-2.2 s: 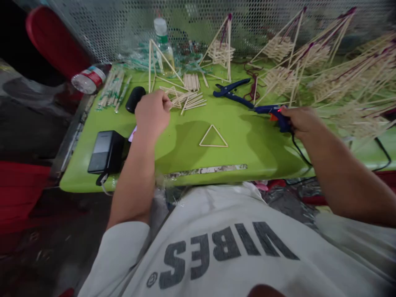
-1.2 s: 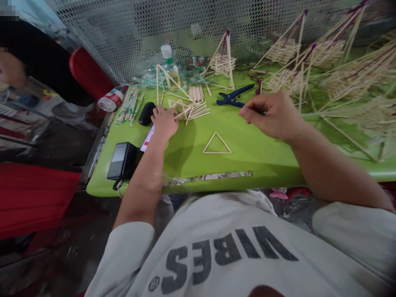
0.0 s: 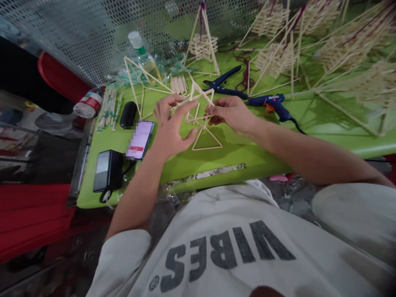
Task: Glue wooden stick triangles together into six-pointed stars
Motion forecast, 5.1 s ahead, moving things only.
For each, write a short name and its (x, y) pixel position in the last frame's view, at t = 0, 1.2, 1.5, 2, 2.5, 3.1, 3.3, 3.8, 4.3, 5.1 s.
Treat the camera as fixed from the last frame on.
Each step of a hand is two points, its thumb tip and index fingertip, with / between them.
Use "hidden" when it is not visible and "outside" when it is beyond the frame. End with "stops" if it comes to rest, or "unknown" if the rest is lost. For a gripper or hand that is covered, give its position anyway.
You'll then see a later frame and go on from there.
layered wooden stick star: (200, 105) (210, 95) (212, 87) (216, 81) (211, 85) (201, 97) (199, 97) (191, 82) (208, 88) (195, 88)
left hand: (194, 128)/(195, 104) (165, 101)/(163, 103) (168, 102)/(169, 107) (181, 117)/(181, 117) (185, 111)/(184, 107) (196, 112)/(188, 102) (193, 108)/(183, 106) (186, 105)/(178, 110) (200, 115)/(192, 120) (192, 110)/(186, 114)
right hand: (198, 107)/(206, 113) (209, 105)/(218, 108) (215, 100)/(222, 101) (219, 97)/(226, 93) (214, 98)/(222, 96) (203, 105)/(205, 98) (200, 107)/(203, 96) (210, 129)/(205, 103) (206, 129)/(201, 124) (235, 91)/(227, 93)

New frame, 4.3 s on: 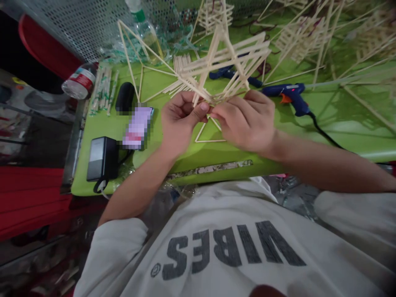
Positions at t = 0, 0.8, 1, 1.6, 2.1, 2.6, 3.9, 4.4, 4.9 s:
layered wooden stick star: (222, 68) (205, 66) (212, 71) (221, 80) (216, 72) (204, 65) (207, 68) (210, 70) (219, 79)
left hand: (210, 101)/(198, 108) (200, 94)/(191, 100) (209, 99)/(197, 102) (223, 105)/(206, 110) (213, 97)/(200, 103) (200, 94)/(189, 100) (204, 98)/(193, 102) (203, 100)/(189, 107) (211, 103)/(193, 111)
right hand: (214, 119)/(207, 113) (255, 73)/(243, 76) (243, 88)/(233, 83) (227, 90)/(217, 83) (250, 89)/(236, 89) (287, 62)/(262, 84) (258, 51)/(258, 78) (242, 70)/(253, 63) (246, 68)/(250, 77)

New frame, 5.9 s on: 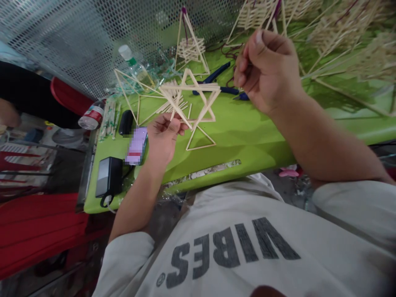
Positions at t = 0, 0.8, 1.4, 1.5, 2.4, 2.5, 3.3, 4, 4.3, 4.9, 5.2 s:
layered wooden stick star: (190, 97) (205, 111) (215, 129) (215, 129) (217, 129) (216, 129) (216, 131) (218, 139) (219, 142) (217, 142) (214, 138)
left hand: (180, 117)/(177, 122) (183, 124)/(183, 131) (192, 133)/(193, 141) (191, 133)/(193, 140) (185, 137)/(190, 143) (186, 138)/(190, 144) (186, 147)/(194, 145) (187, 147)/(196, 151) (189, 147)/(197, 151) (188, 150)/(195, 151) (182, 145)/(192, 148)
right hand: (239, 30)/(248, 59) (209, 116)/(208, 108) (221, 135)/(219, 137) (222, 134)/(220, 135) (215, 143)/(209, 138) (214, 142)/(213, 138) (220, 147)/(215, 146) (227, 157)/(226, 159) (223, 159)/(226, 163) (220, 155)/(225, 159) (216, 142)/(221, 147)

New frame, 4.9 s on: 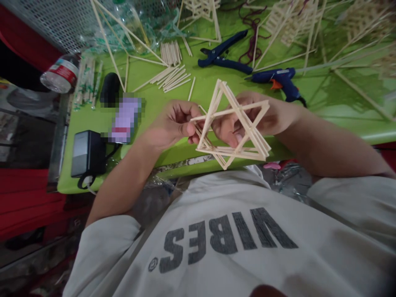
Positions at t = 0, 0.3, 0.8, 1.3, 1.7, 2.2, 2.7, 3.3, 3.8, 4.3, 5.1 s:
layered wooden stick star: (231, 125) (228, 119) (225, 113) (226, 113) (225, 112) (226, 113) (225, 109) (224, 107) (222, 108) (212, 78) (196, 55)
left hand: (197, 130)/(198, 133) (189, 122)/(195, 129) (182, 125)/(193, 126) (187, 124)/(194, 125) (183, 112)/(192, 122) (188, 120)/(195, 124) (187, 119)/(192, 122) (185, 119)/(192, 121) (183, 116)/(187, 120) (175, 90)/(180, 103) (176, 82)/(172, 93)
right hand: (236, 139)/(235, 146) (234, 124)/(231, 131) (221, 119)/(225, 121) (221, 119)/(229, 123) (222, 121)/(217, 118) (223, 128)/(222, 117) (229, 119)/(226, 123) (240, 127)/(230, 125) (239, 125)/(232, 128) (213, 97)/(228, 91) (213, 74)/(224, 70)

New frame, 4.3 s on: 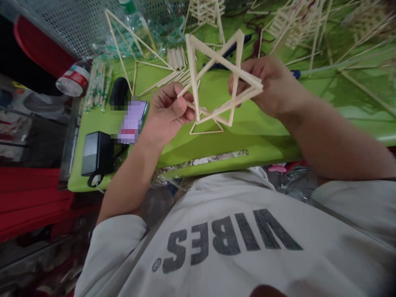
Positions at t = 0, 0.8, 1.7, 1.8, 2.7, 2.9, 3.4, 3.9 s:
layered wooden stick star: (217, 80) (202, 59) (202, 59) (200, 59) (199, 61) (199, 62) (202, 64) (202, 63)
left hand: (182, 93)/(186, 104) (182, 85)/(178, 95) (189, 87)/(182, 94) (187, 86)/(182, 93) (190, 87)/(181, 93) (189, 86)/(180, 94) (195, 87)/(181, 96) (194, 89)/(182, 95)
right hand: (218, 99)/(233, 93) (218, 77)/(229, 73) (220, 68)/(232, 78) (223, 66)/(235, 74) (236, 39)/(240, 66) (226, 57)/(235, 63) (238, 44)/(242, 61) (229, 46)/(237, 71)

